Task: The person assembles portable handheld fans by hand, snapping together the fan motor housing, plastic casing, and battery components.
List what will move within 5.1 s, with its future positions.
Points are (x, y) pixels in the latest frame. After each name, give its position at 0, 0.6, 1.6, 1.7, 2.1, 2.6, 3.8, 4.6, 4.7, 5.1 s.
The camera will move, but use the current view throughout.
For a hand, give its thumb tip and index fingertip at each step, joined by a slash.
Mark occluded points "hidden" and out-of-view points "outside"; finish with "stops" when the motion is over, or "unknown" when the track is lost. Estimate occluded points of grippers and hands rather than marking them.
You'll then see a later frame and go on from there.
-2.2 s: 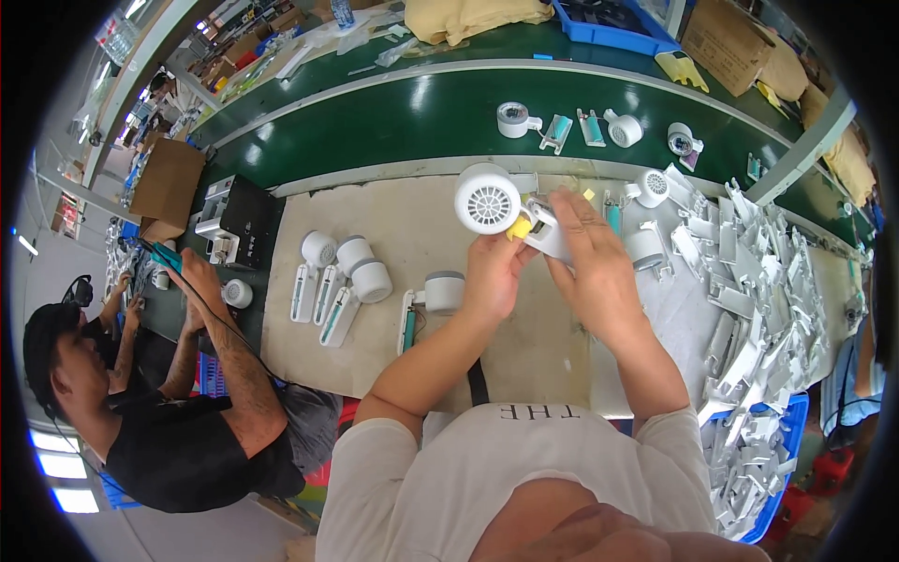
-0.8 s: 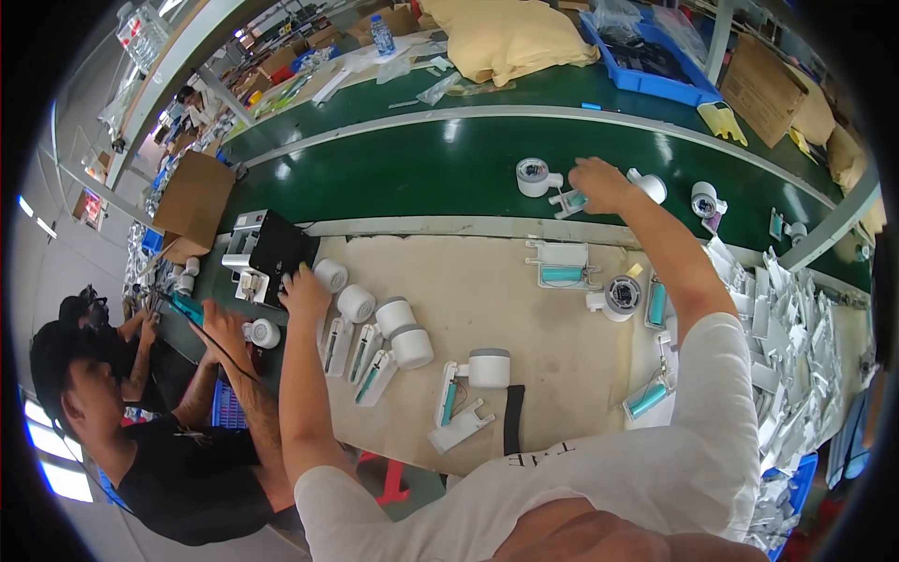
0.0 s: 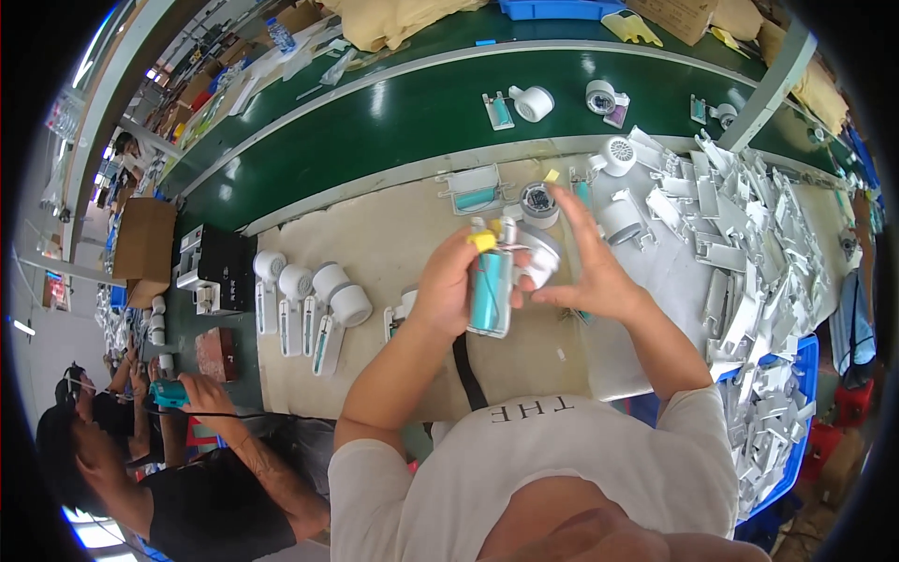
white handheld fan with teal battery: (506, 274) (559, 283) (552, 294) (538, 260) (497, 220) (482, 224) (328, 224) (262, 287) stops
white handheld fan with teal battery: (525, 104) (525, 104) (525, 104) (525, 104) (525, 104) (525, 104) (525, 104) (442, 140) (456, 161) (536, 207)
white plastic handle cover: hidden hidden hidden (658, 200) (653, 271) (548, 249) (410, 229) (255, 319) stops
left hand: (468, 231)/(507, 227) (508, 270)/(523, 261) (528, 322)/(532, 314) (525, 281)/(539, 276) (506, 236)/(519, 227) (500, 234)/(501, 207) (344, 230)/(332, 191) (360, 181)/(388, 178) (390, 173)/(428, 178) (467, 215)/(493, 206)
right hand: (542, 286)/(547, 207) (591, 267)/(593, 236) (618, 248)/(606, 213) (646, 210)/(646, 179) (671, 284)/(677, 258) (576, 273)/(572, 220) (434, 265)/(429, 235) (464, 150)/(414, 109) (481, 163)/(427, 119) (571, 196)/(538, 175)

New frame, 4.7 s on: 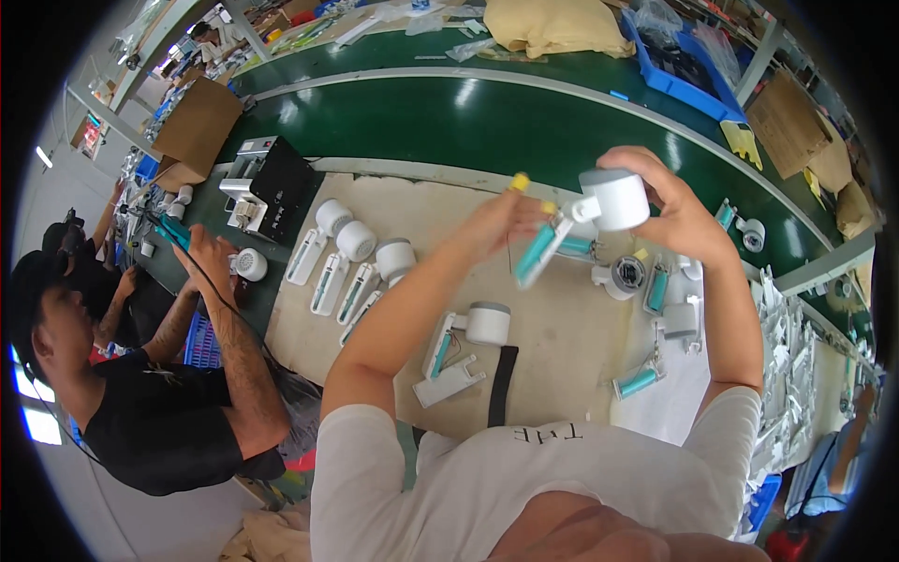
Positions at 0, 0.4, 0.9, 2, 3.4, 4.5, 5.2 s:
white handheld fan with teal battery: (593, 209) (635, 282) (643, 307) (606, 288) (587, 278) (479, 232) (326, 216)
white handheld fan with purple battery: (658, 183) (658, 183) (658, 183) (658, 183) (658, 183) (658, 183) (528, 143)
white plastic handle cover: hidden hidden hidden (734, 331) (698, 308) (538, 284) (311, 248)
left hand: (514, 182)/(543, 204) (589, 266)/(609, 268) (606, 324)/(605, 306) (610, 298)/(617, 308) (592, 302)/(601, 272) (500, 243)/(496, 202) (380, 201)/(368, 185)
right hand: (623, 228)/(604, 165) (678, 294)/(675, 270) (682, 316)/(678, 310) (723, 343)/(729, 308) (657, 323)/(669, 269) (555, 321)/(585, 300) (537, 171)/(528, 154)

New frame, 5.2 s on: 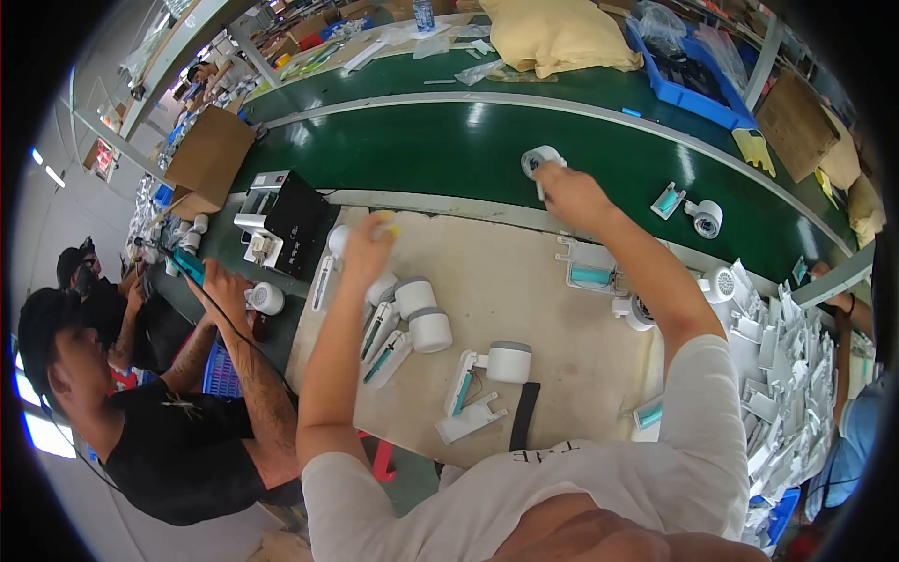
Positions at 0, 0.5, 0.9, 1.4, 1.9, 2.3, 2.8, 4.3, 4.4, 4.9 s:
white handheld fan with purple battery: (542, 166) (602, 324) (622, 376) (656, 380) (662, 388) (667, 413) (670, 347) (607, 331) (596, 346) (343, 243)
white handheld fan with teal battery: (695, 212) (695, 212) (695, 212) (695, 212) (695, 212) (695, 212) (695, 212) (695, 212) (695, 212) (597, 182)
white plastic handle cover: hidden hidden hidden hidden hidden hidden hidden (621, 328) (604, 337) (441, 313)
left hand: (396, 234)/(384, 217) (588, 295)/(604, 307) (614, 320)/(642, 348) (606, 341)/(616, 336) (612, 381)/(611, 354) (596, 419)/(598, 397) (634, 343)/(646, 340) (607, 306)/(601, 263) (589, 335)/(596, 282) (333, 251)/(329, 249)
right hand: (553, 198)/(544, 181) (594, 367)/(575, 359) (620, 390)/(638, 307) (666, 375)/(693, 342) (676, 391)/(696, 348) (646, 421)/(640, 371) (765, 333)/(778, 331) (653, 346)/(654, 346) (622, 391)/(652, 362) (608, 194)/(612, 167)

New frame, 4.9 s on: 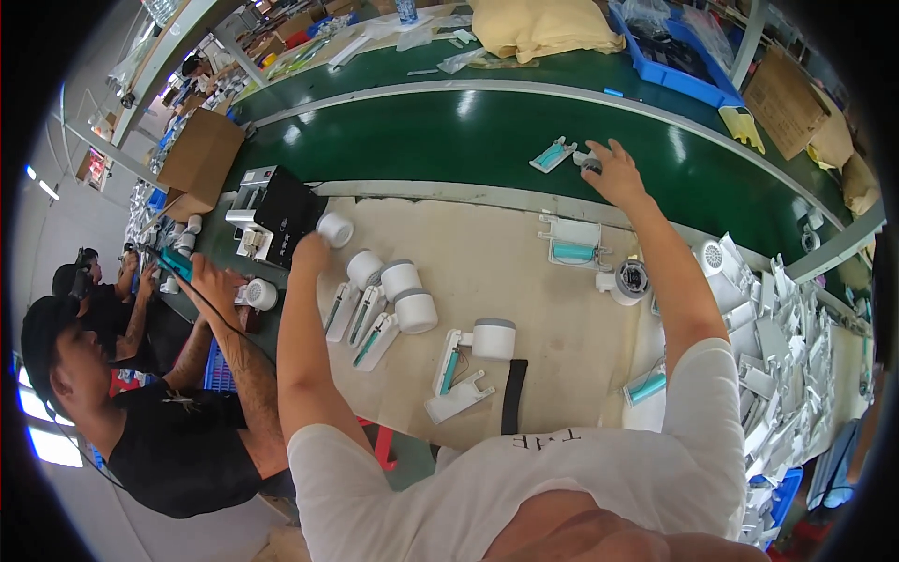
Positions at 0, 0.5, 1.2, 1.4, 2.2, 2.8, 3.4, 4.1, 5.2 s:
white handheld fan with purple battery: (330, 233) (334, 253) stops
white handheld fan with teal battery: (582, 160) (603, 190) (627, 355) (631, 355) (647, 361) (621, 296) (586, 254) (558, 259) (346, 245)
white plastic handle cover: (418, 293) (316, 282) (316, 282) (316, 282) (316, 282) (316, 282) (316, 282) hidden hidden
white plastic handle cover: hidden hidden hidden hidden hidden hidden (649, 341) (629, 314) hidden
left hand: (322, 243)/(319, 241) (476, 186)/(504, 185) (628, 298)/(646, 315) (633, 304)/(654, 317) (601, 366)/(605, 337) (600, 306)/(610, 304) (591, 267)/(599, 250) (578, 267)/(572, 231) (332, 266)/(331, 259)
right hand: (591, 171)/(593, 143) (634, 218)/(611, 184) (693, 354)/(649, 301) (618, 376)/(670, 296) (663, 384)/(668, 328) (753, 337)/(740, 308) (621, 329)/(639, 276) (620, 311)/(629, 279) (630, 301)/(623, 255)

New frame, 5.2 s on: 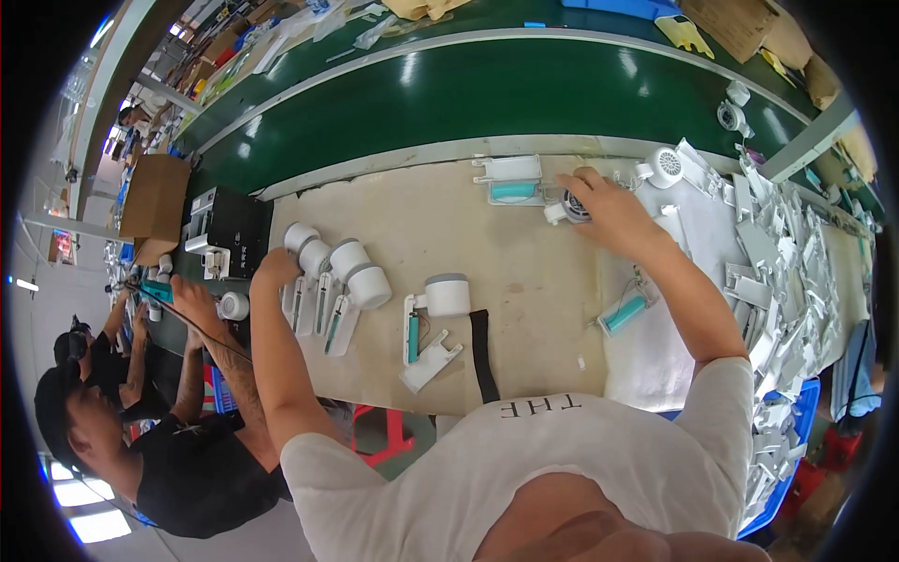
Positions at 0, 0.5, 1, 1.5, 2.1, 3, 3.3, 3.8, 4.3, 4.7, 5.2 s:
white handheld fan with teal battery: (566, 208) (588, 247) (597, 271) (594, 285) (529, 261) (522, 232) (507, 231) (488, 232) (499, 251) (489, 222) (479, 217)
white plastic handle cover: hidden hidden hidden hidden hidden (603, 224) (567, 298) (600, 309) (573, 309) (635, 233) (531, 238)
left hand: (291, 268)/(290, 261) (537, 229)/(564, 225) (547, 278)/(553, 263) (558, 305)/(552, 277) (534, 287)/(545, 288) (535, 258)/(546, 224) (531, 255)/(532, 210) (519, 249)/(520, 202) (523, 267)/(524, 227) (513, 237)/(517, 202) (501, 230)/(494, 197)
right hand: (585, 227)/(565, 182) (617, 250)/(595, 202) (648, 259)/(635, 246) (629, 308)/(612, 243) (708, 302)/(706, 261) (583, 257)/(581, 202) (580, 280)/(565, 253) (571, 295)/(575, 272) (574, 293)/(566, 271) (594, 259)/(590, 221) (539, 256)/(528, 200)

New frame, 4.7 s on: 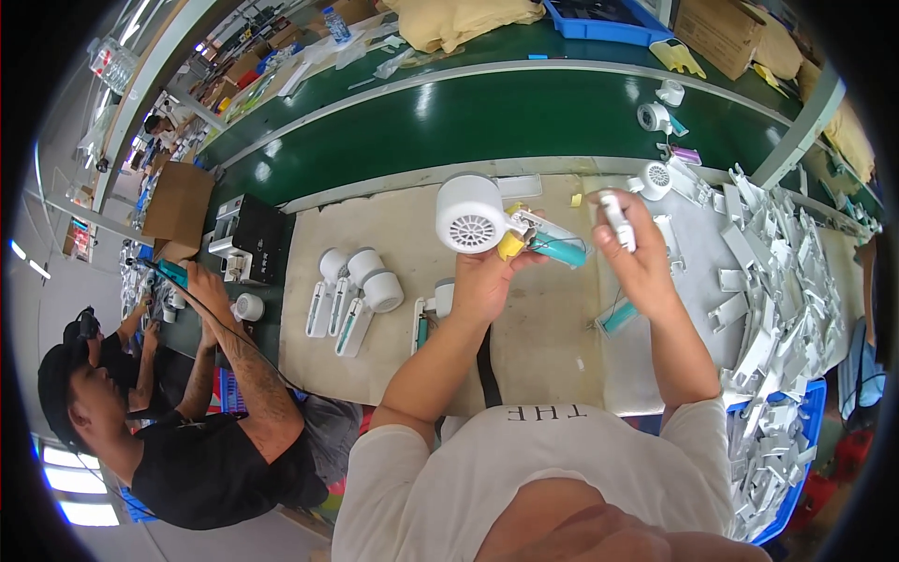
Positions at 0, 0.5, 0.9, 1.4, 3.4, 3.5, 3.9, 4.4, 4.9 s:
white handheld fan with teal battery: (493, 225) (484, 220) (460, 228) (449, 207) (316, 270) stops
white handheld fan with teal battery: (646, 183) (646, 183) (646, 183) (646, 183) (643, 185) (643, 185) (563, 251) (577, 252) (589, 249)
white plastic handle cover: (618, 223) (530, 236) (528, 232) (523, 234) (305, 303) stops
left hand: (514, 237)/(517, 207) (503, 231)/(498, 204) (486, 229)/(475, 200) (491, 225)/(487, 191) (598, 292)/(593, 285) (589, 272)/(583, 268) (535, 216)/(559, 212) (526, 230)/(547, 232) (535, 247)/(556, 235)
right hand: (585, 252)/(580, 219) (537, 252)/(524, 199) (549, 243)/(548, 205) (543, 264)/(559, 260) (608, 226)/(618, 191) (609, 223)/(619, 187) (559, 282)/(567, 223) (598, 261)/(600, 211) (615, 253)/(621, 204)

